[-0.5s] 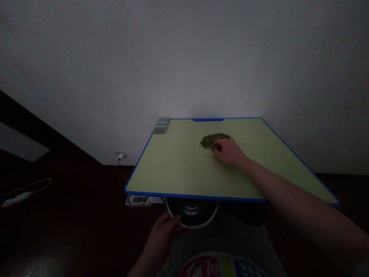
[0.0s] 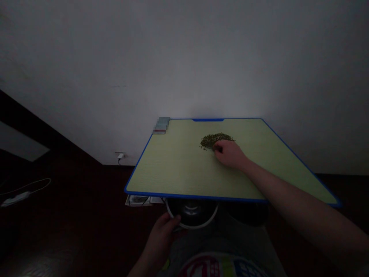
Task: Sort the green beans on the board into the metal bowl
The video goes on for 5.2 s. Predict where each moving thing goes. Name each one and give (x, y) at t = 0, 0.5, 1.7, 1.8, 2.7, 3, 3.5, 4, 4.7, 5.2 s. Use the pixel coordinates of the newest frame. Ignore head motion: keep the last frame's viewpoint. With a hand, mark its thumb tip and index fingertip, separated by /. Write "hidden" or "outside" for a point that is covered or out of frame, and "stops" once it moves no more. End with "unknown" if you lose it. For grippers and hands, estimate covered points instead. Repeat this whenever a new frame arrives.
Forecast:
small curved scraper tool: (213, 148) (212, 148) (198, 155) (197, 156) (190, 181) (188, 186) (192, 171) (189, 159) (186, 186) (195, 193)
right hand: (217, 151)/(214, 151) (216, 150)/(213, 151) (206, 156)/(201, 156) (205, 158)/(201, 158) (200, 185)/(194, 185) (199, 190)/(193, 189) (202, 175)/(196, 174) (196, 161)/(190, 160) (195, 185)/(189, 188) (206, 193)/(199, 196)

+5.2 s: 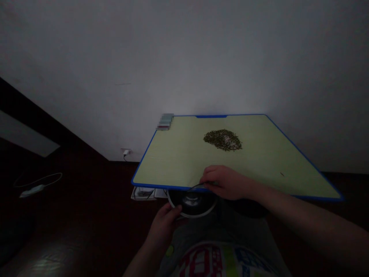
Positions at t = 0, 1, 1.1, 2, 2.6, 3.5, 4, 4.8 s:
metal bowl: (192, 202) (196, 205) (196, 204) (196, 205) (195, 206) (198, 206) stops
small curved scraper tool: (197, 185) (245, 152) (246, 149) (236, 145) (225, 142) (225, 150) (237, 150) (231, 162)
left hand: (182, 205)/(183, 203) (187, 206)/(186, 202) (186, 207)/(186, 202) (186, 206)/(186, 204) (186, 207)/(185, 203) (188, 207)/(188, 205) stops
right hand: (207, 186)/(201, 189) (252, 158)/(246, 156) (253, 155)/(247, 153) (239, 148)/(237, 150) (229, 146)/(227, 149) (231, 156)/(225, 156) (242, 155)/(236, 155) (239, 167)/(232, 166)

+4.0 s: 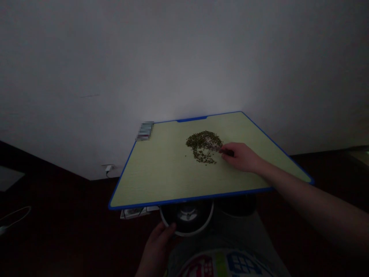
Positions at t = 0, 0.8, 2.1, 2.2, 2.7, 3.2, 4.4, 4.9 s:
metal bowl: (187, 217) (188, 217) (197, 217) stops
small curved scraper tool: (219, 150) (214, 164) (226, 158) (226, 158) (224, 159) (223, 159) (222, 164) (210, 176)
left hand: (177, 222)/(176, 218) (178, 222)/(179, 218) (185, 222)/(187, 217) stops
right hand: (224, 155)/(219, 155) (222, 168)/(215, 167) (234, 160)/(229, 162) (234, 161)/(229, 162) (232, 162)/(228, 163) (231, 162)/(226, 162) (229, 165)/(225, 168) (220, 182)/(215, 182)

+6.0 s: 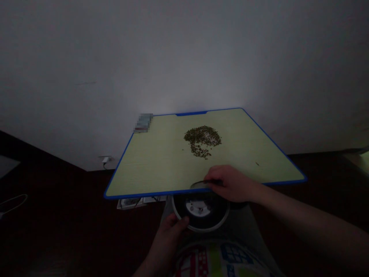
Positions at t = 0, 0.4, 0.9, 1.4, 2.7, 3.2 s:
metal bowl: (201, 210) (199, 211) (194, 208) (185, 208) stops
small curved scraper tool: (201, 183) (199, 199) (196, 154) (186, 148) (174, 181) (183, 188)
left hand: (191, 217)/(192, 211) (190, 216)/(192, 209) (183, 214)/(185, 208) (174, 213)/(177, 208) (173, 213)/(175, 208) (173, 212)/(175, 206)
right hand: (211, 184)/(206, 187) (212, 198)/(205, 201) (203, 160)/(200, 161) (193, 151)/(189, 152) (183, 178)/(177, 181) (190, 186)/(187, 191)

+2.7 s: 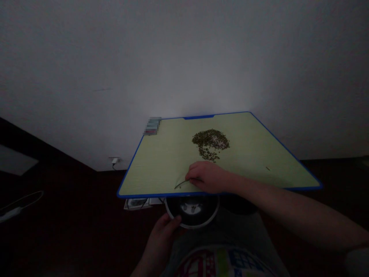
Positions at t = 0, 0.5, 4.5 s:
metal bowl: (192, 210) (192, 210) (219, 214)
small curved scraper tool: (183, 183) (192, 191) (231, 187)
left hand: (182, 215)/(183, 210) (182, 214)/(183, 208) (205, 217)/(208, 215)
right hand: (192, 181)/(186, 184) (199, 189)/(196, 194) (241, 188)/(236, 192)

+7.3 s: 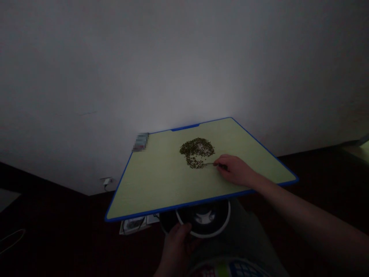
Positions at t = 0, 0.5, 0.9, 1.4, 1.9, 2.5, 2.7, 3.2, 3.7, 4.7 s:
small curved scraper tool: (211, 164) (208, 163) (204, 164) (200, 169) (203, 173) (201, 189) (203, 194) (206, 184) (202, 176) (218, 197)
left hand: (190, 222)/(192, 220) (191, 222)/(192, 221) (191, 223)/(192, 220) (191, 222)/(193, 220) (192, 222)/(193, 220) (191, 221)/(193, 220) (191, 222)/(193, 220) (192, 221)/(194, 219) (192, 221)/(194, 219) (199, 221)/(200, 219)
right hand: (219, 167)/(213, 167) (215, 167)/(209, 167) (213, 166)/(206, 167) (209, 170)/(202, 171) (213, 175)/(207, 176) (211, 191)/(205, 193) (212, 196)/(207, 199) (215, 186)/(210, 189) (210, 178)/(205, 180) (227, 194)/(220, 196)

